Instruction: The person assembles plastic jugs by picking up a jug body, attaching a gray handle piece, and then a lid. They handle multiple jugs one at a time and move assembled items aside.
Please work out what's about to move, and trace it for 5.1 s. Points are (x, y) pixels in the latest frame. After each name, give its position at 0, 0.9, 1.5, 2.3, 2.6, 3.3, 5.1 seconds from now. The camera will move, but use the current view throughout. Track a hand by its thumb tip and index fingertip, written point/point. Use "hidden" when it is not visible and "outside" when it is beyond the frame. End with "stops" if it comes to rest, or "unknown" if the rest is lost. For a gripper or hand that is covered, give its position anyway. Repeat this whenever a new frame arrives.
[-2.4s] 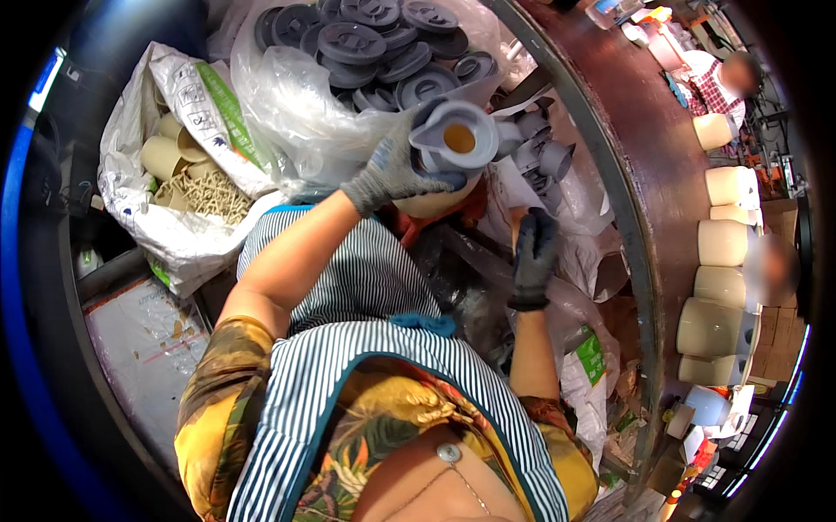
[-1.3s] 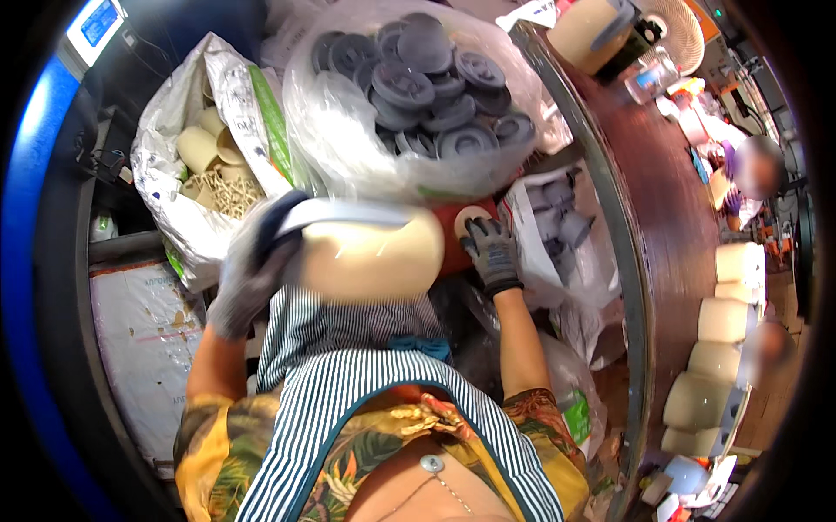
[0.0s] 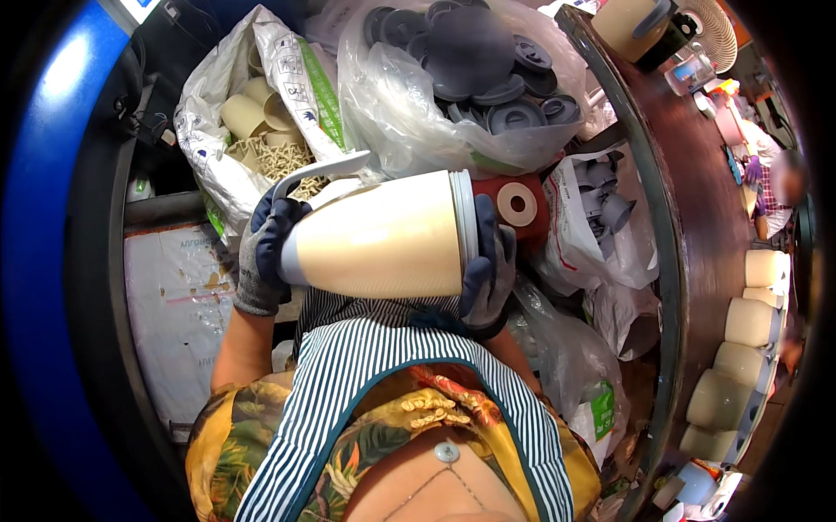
cream jug with gray handle: (376, 235) (387, 260) (379, 226) (547, 264) (712, 296) hidden hidden
round gray base lid: (466, 228) (479, 260) (467, 228) hidden hidden hidden hidden
left hand: (280, 206)/(293, 189) (319, 190)/(342, 183) (293, 174)/(314, 167) (531, 163)/(578, 112) (522, 207)/(552, 169) (358, 201)/(367, 189) (357, 192)/(378, 182)
right hand: (469, 262)/(485, 207) (443, 361)/(465, 280) (574, 233)/(561, 177) (633, 285)/(623, 259) (751, 308)/(750, 303) (504, 377)/(518, 373) (425, 256)/(425, 231)

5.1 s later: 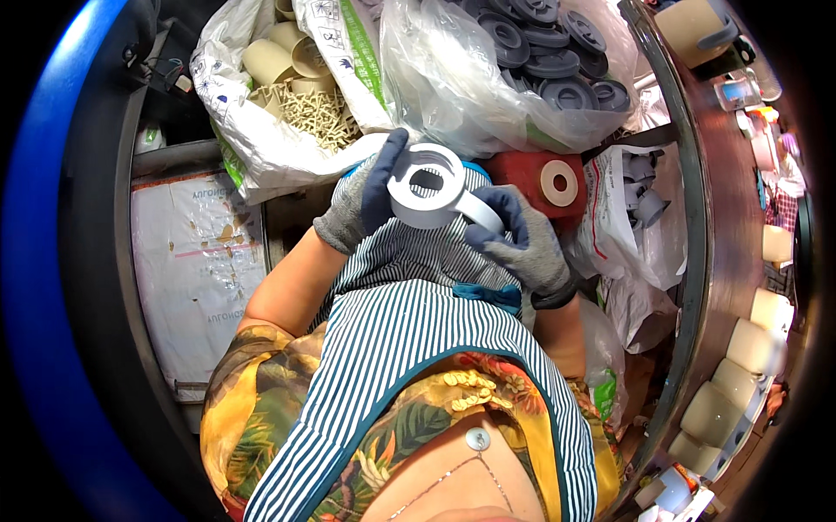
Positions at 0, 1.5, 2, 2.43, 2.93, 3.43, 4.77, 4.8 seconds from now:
gray spout and handle piece: (431, 187) (569, 177) (562, 165) stops
cream plastic jug body: hidden hidden hidden (206, 199) (221, 191) (175, 180) (434, 215) (432, 212)
left hand: (404, 149)/(426, 140) (198, 225)/(198, 240) (168, 236)/(156, 272) (209, 201)/(182, 226) (228, 192)/(211, 224) (208, 189)/(148, 202) (340, 110)/(341, 81) (341, 121)/(344, 94)
right hand: (479, 228)/(478, 201) (537, 169)/(573, 159) (470, 179)/(489, 151) (486, 195)/(499, 167) (441, 184)/(441, 148) (461, 179)/(461, 150) (455, 276)/(466, 162) (457, 271)/(464, 156)

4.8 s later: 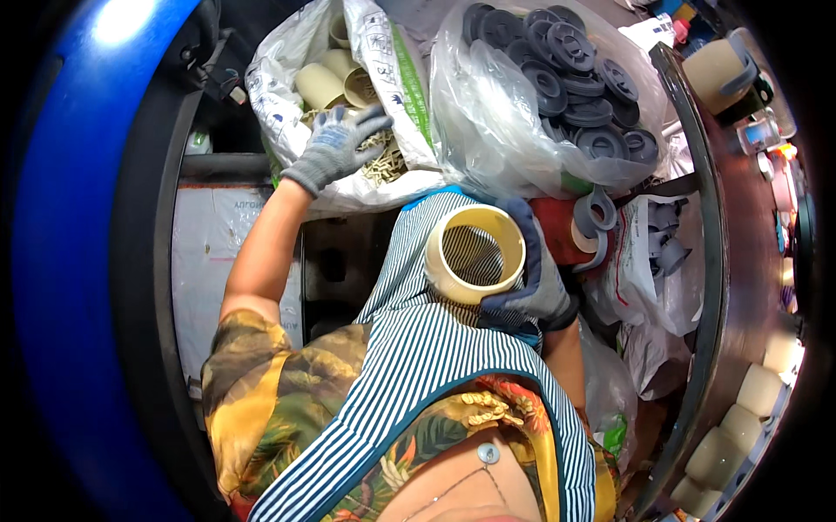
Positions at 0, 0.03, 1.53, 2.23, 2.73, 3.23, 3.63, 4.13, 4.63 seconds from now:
beige ring-shaped disc: (584, 234) (584, 234) (584, 234) (584, 234) (590, 223) (620, 294) (648, 187) (599, 283) (588, 230)
gray spout and handle piece: (596, 215) (596, 215) (500, 192) (487, 207) (450, 209) (605, 200) (598, 205) (644, 212) (343, 174)
cream plastic jug body: (474, 256) (473, 253) (452, 265) (447, 276) (440, 272) (579, 246) (577, 237) (598, 226) (433, 197)
left hand: (395, 147)/(398, 120) (395, 157)/(399, 131) (469, 200)/(482, 169) (485, 209)/(481, 200) (440, 208)/(445, 193) (589, 233)/(599, 161) (590, 239)/(604, 170) (640, 222)/(640, 189) (358, 168)/(355, 141)
right hand: (488, 313)/(507, 209) (490, 308)/(506, 203) (542, 204)/(527, 201) (516, 213)/(515, 218) (564, 218)/(588, 206) (627, 276)/(638, 271) (629, 215)/(651, 190) (601, 283)/(616, 268) (613, 145)/(632, 133)

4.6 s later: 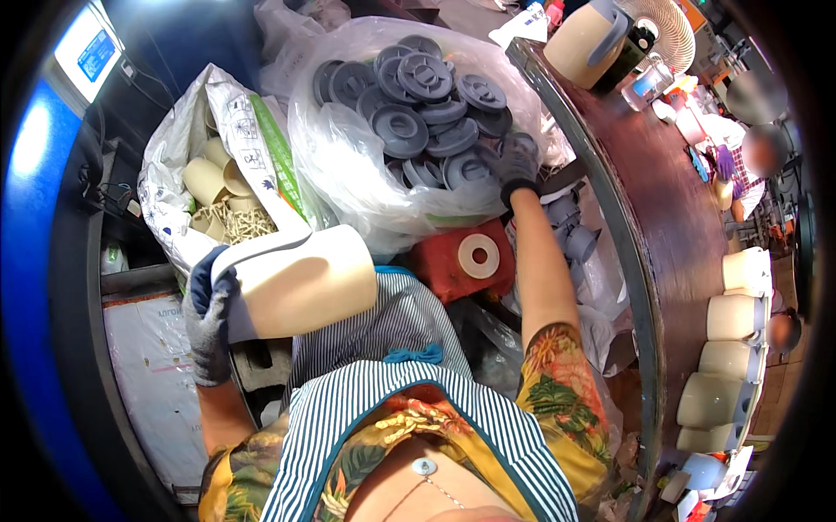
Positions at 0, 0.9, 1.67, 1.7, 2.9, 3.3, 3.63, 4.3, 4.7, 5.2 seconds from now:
gray spout and handle piece: (225, 281) (253, 321) (259, 326) (257, 326) (341, 345) (745, 297) hidden hidden hidden hidden
cream plastic jug body: (303, 283) (327, 300) (326, 294) (327, 294) (384, 339) (692, 284) hidden hidden hidden hidden
round gray base lid: (517, 147) (436, 306) (432, 300) (432, 301) hidden hidden hidden hidden hidden hidden
gray spout and handle piece: hidden hidden hidden hidden hidden hidden hidden (481, 389) (492, 351) (396, 292)
left hand: (229, 278)/(222, 251) (236, 293)/(239, 273) (237, 289)/(245, 272) (236, 290)/(244, 273) (355, 371)/(382, 316) (373, 303)/(377, 233) (369, 290)/(377, 255) (382, 326)/(394, 299) (478, 347)/(481, 316) (361, 262)/(404, 276)
right hand: (486, 161)/(504, 141) (418, 331)/(426, 306) (411, 329)/(426, 298) (411, 328)/(425, 297) (450, 360)/(440, 307) (724, 291)/(734, 292) (660, 326)/(683, 317) (496, 388)/(494, 382) (509, 320)/(498, 309) (461, 313)/(432, 318)

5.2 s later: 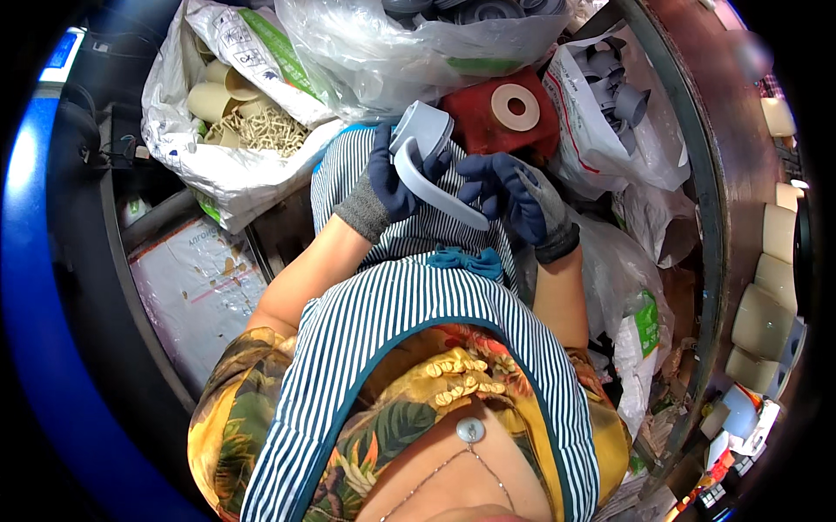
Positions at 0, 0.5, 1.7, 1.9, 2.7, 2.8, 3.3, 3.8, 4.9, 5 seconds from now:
gray spout and handle piece: (423, 144) (415, 123) (527, 85) (525, 86) (535, 88) (534, 87) (541, 87) (495, 81) stops
cream plastic jug body: hidden hidden hidden hidden (84, 319) (84, 319) (185, 231) (155, 244) (247, 170) (252, 172)
cream plastic sprue: hidden hidden hidden hidden hidden hidden hidden (306, 107) (285, 131) hidden
left hand: (382, 122)/(434, 133) (384, 133)/(427, 131) (371, 147)/(354, 116) (371, 147)/(355, 117) (266, 166)/(235, 168) (217, 202)/(190, 227) (210, 226)/(202, 248) (304, 230)/(298, 209) (293, 129)/(260, 89) (254, 115)/(233, 88)
right hand: (503, 160)/(469, 170) (453, 202)/(463, 167) (526, 114)/(539, 112) (526, 115)/(540, 112) (546, 112)/(556, 105) (547, 111)/(560, 105) (557, 111)/(565, 103) (344, 169)/(349, 78) (347, 205)/(380, 123) (346, 206)/(384, 119)

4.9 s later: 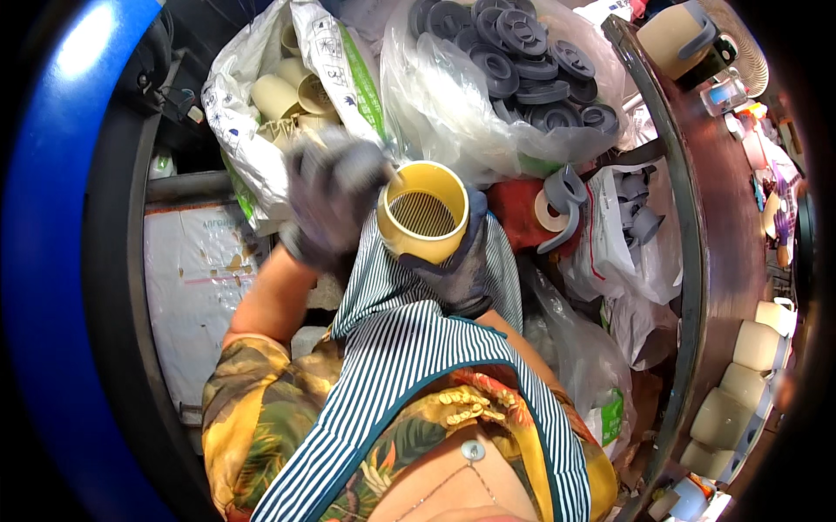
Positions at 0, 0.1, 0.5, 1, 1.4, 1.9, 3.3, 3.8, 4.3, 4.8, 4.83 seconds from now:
beige ring-shaped disc: (551, 210) (551, 210) (551, 210) (551, 210) (551, 210) (551, 210) (551, 210) (552, 204) (606, 251) (599, 159) (614, 159)
gray spout and handle piece: (566, 194) (566, 194) (565, 190) (506, 190) (496, 200) (495, 210) (495, 220) (493, 220) (588, 181) (598, 194) (604, 191)
cream plastic jug body: (423, 213) (427, 217) (457, 255) (445, 263) (461, 267) (459, 271) (476, 280) (504, 269) (562, 231) (586, 219) (582, 216)
left hand: (397, 175)/(385, 126) (347, 140)/(337, 104) (401, 203)/(421, 192) (435, 217)/(453, 202) (460, 188)/(491, 194) (464, 238)/(476, 195) (453, 236)/(485, 223) (474, 223)/(477, 211) (560, 220)/(567, 143) (563, 201)/(568, 151) (568, 185)/(568, 146)
right hand: (402, 255)/(457, 195) (404, 255)/(463, 193) (568, 210)/(586, 209) (567, 186)/(547, 186) (539, 199)/(529, 207) (540, 210)/(526, 220) (525, 225)/(523, 220) (537, 216)/(548, 211) (615, 243)/(626, 235) (614, 168)/(623, 147) (633, 171)/(641, 151)

